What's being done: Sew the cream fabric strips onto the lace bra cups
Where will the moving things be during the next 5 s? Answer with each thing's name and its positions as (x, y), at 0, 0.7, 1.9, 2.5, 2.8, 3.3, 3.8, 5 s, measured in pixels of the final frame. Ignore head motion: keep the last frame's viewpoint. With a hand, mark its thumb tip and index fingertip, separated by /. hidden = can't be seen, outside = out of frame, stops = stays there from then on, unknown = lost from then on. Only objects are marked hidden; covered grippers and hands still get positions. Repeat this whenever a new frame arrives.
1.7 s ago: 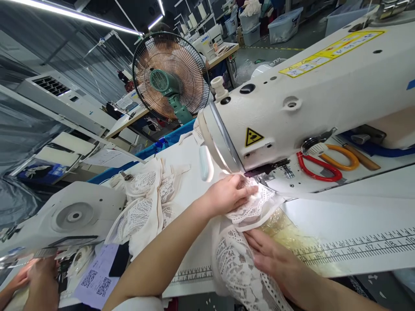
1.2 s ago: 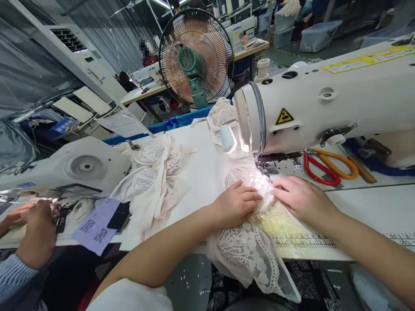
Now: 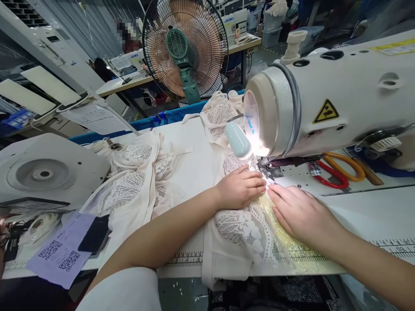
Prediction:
cream lace bra: (240, 207) (235, 191) (243, 197) (245, 191) (241, 183) (243, 182) (239, 174) (235, 164)
left hand: (259, 196)/(266, 192) (248, 174)/(256, 171) (254, 191)/(253, 186) (254, 187)/(253, 184) (253, 178)/(251, 178) (260, 225)/(251, 183) (252, 210)/(248, 172) (238, 178)/(244, 154)
right hand: (276, 204)/(268, 193) (282, 206)/(267, 191) (280, 209)/(272, 210) (281, 201)/(278, 207) (279, 199)/(278, 205) (299, 218)/(275, 205) (286, 207)/(271, 200) (281, 204)/(268, 194)

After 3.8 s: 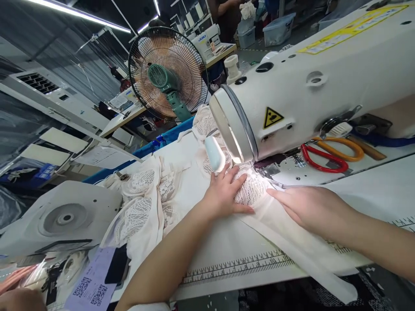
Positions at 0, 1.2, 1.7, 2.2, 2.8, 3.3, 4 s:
cream lace bra: (237, 180) (231, 170) (233, 173) (231, 169) (219, 148) (211, 138) (209, 134)
left hand: (256, 215)/(246, 176) (237, 184)/(239, 159) (238, 174)/(234, 155) (290, 246)/(285, 218) (269, 210)/(272, 205) (263, 205)/(262, 193) (254, 185)/(255, 178)

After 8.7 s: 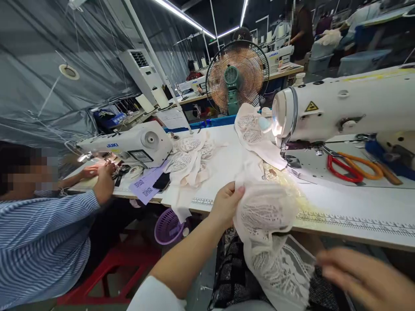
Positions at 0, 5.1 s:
cream lace bra: (267, 229) (304, 223)
left hand: (250, 187)/(249, 187) (279, 170)/(278, 163)

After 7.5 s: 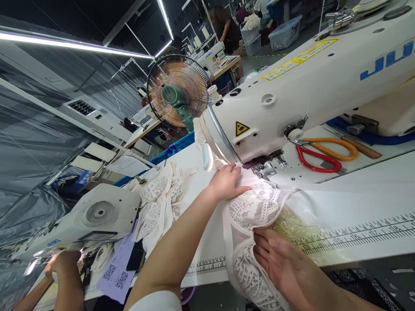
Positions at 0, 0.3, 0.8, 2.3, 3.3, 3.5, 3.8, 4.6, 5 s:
cream lace bra: (248, 229) (246, 225) (250, 231) (234, 207) (232, 202) (228, 201) (228, 192) (223, 197) (238, 194)
left hand: (251, 190)/(241, 171) (250, 185)/(249, 179) (266, 206)/(261, 186) (248, 184)/(253, 181) (252, 187)/(258, 185) (249, 182)/(255, 181) (246, 175)/(252, 174) (237, 203)/(234, 208) (247, 184)/(240, 190)
right hand: (269, 237)/(250, 226) (264, 231)/(248, 222) (291, 206)/(273, 195) (265, 195)/(268, 201) (276, 199)/(265, 196) (275, 199)/(265, 195) (275, 199)/(264, 196) (273, 224)/(264, 211) (258, 218)/(267, 231)

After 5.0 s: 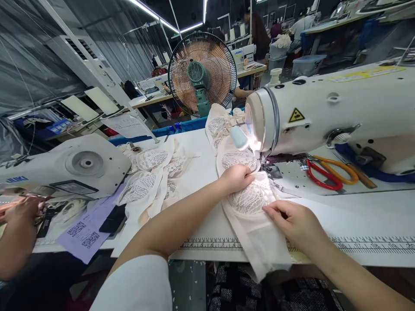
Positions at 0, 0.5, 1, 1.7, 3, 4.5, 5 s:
left hand: (254, 177)/(246, 181) (254, 182)/(254, 181) (253, 182)/(256, 182) (251, 182)/(255, 182) (250, 181)/(253, 183) (265, 211)/(262, 188) (265, 210)/(262, 189)
right hand: (265, 206)/(268, 221) (275, 201)/(267, 192) (272, 203)/(269, 189) (271, 205)/(268, 191) (271, 199)/(266, 185) unknown

